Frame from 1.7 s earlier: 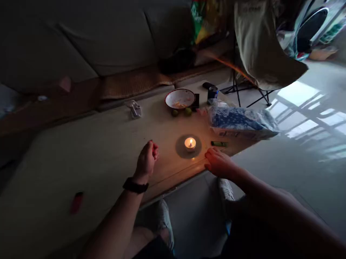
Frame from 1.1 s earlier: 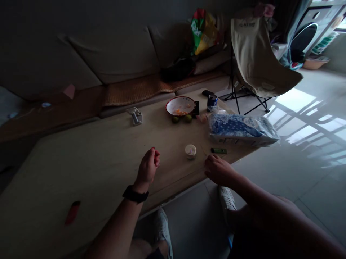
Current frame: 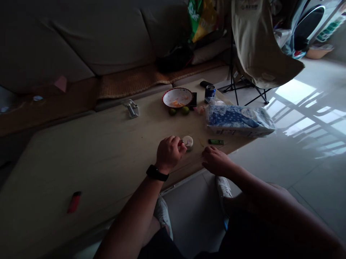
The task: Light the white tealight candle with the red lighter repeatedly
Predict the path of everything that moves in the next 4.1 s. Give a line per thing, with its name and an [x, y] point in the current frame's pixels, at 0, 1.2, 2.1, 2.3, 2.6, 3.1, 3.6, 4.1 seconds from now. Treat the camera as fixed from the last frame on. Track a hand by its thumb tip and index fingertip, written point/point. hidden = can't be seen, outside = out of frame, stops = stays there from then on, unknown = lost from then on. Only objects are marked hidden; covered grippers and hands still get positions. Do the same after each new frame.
red lighter: [181, 144] [151, 141] [167, 144] [174, 144] [180, 143] [181, 143] [156, 136] [150, 143]
left hand: [183, 144]/[180, 147] [148, 137]/[153, 143] [172, 144]/[168, 148] [177, 144]/[174, 147] [182, 143]/[179, 145] [183, 145]/[181, 146] [155, 135]/[161, 139] [147, 138]/[153, 144]

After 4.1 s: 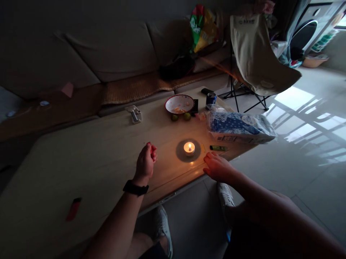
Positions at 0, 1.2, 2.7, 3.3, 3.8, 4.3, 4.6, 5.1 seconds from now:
red lighter: [152, 149] [180, 150] [149, 149] [153, 150] [179, 151] [183, 150] [182, 150] [149, 144]
left hand: [150, 143]/[155, 150] [183, 150]/[180, 152] [145, 142]/[152, 149] [149, 146]/[155, 152] [183, 151]/[179, 155] [185, 151]/[182, 153] [184, 149]/[182, 151] [146, 139]/[152, 145]

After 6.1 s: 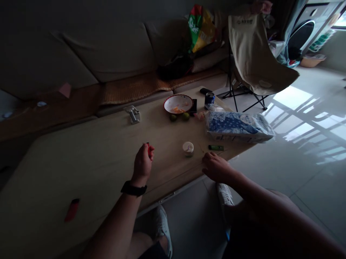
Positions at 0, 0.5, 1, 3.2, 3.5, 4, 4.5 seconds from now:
red lighter: [150, 150] [175, 150] [181, 149] [153, 150] [171, 152] [182, 149] [180, 148]
left hand: [145, 144]/[153, 150] [179, 150]/[176, 153] [183, 150]/[181, 152] [150, 144]/[155, 151] [175, 152]/[172, 155] [183, 150]/[181, 152] [182, 148]/[180, 151]

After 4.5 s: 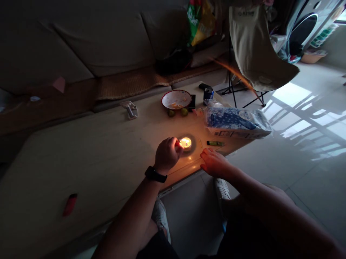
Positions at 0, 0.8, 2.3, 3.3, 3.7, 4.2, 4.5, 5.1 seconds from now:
red lighter: [177, 144] [149, 146] [179, 144] [153, 146] [143, 146] [143, 149] [151, 147] [178, 146]
left hand: [180, 144]/[178, 146] [146, 142]/[151, 147] [182, 145]/[179, 147] unknown

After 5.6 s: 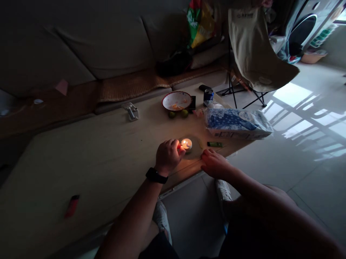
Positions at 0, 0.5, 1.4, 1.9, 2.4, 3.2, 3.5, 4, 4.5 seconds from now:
red lighter: [180, 147] [169, 142] [151, 146] [153, 148] [161, 150] [179, 146] stops
left hand: [181, 148]/[179, 150] [172, 140]/[173, 145] [147, 141]/[154, 148] [150, 142]/[155, 149] [166, 147]/[164, 152] [182, 147]/[180, 148] stops

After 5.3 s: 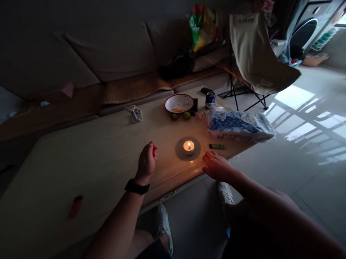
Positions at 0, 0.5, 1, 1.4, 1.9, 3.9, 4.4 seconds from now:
red lighter: [154, 147] [155, 148] [174, 149] [182, 148] [182, 148] [168, 140] [158, 143]
left hand: [151, 144]/[157, 149] [151, 145]/[157, 151] [177, 148]/[174, 152] [183, 148]/[181, 150] [183, 149]/[181, 151] [169, 141]/[170, 146] [155, 142]/[162, 146]

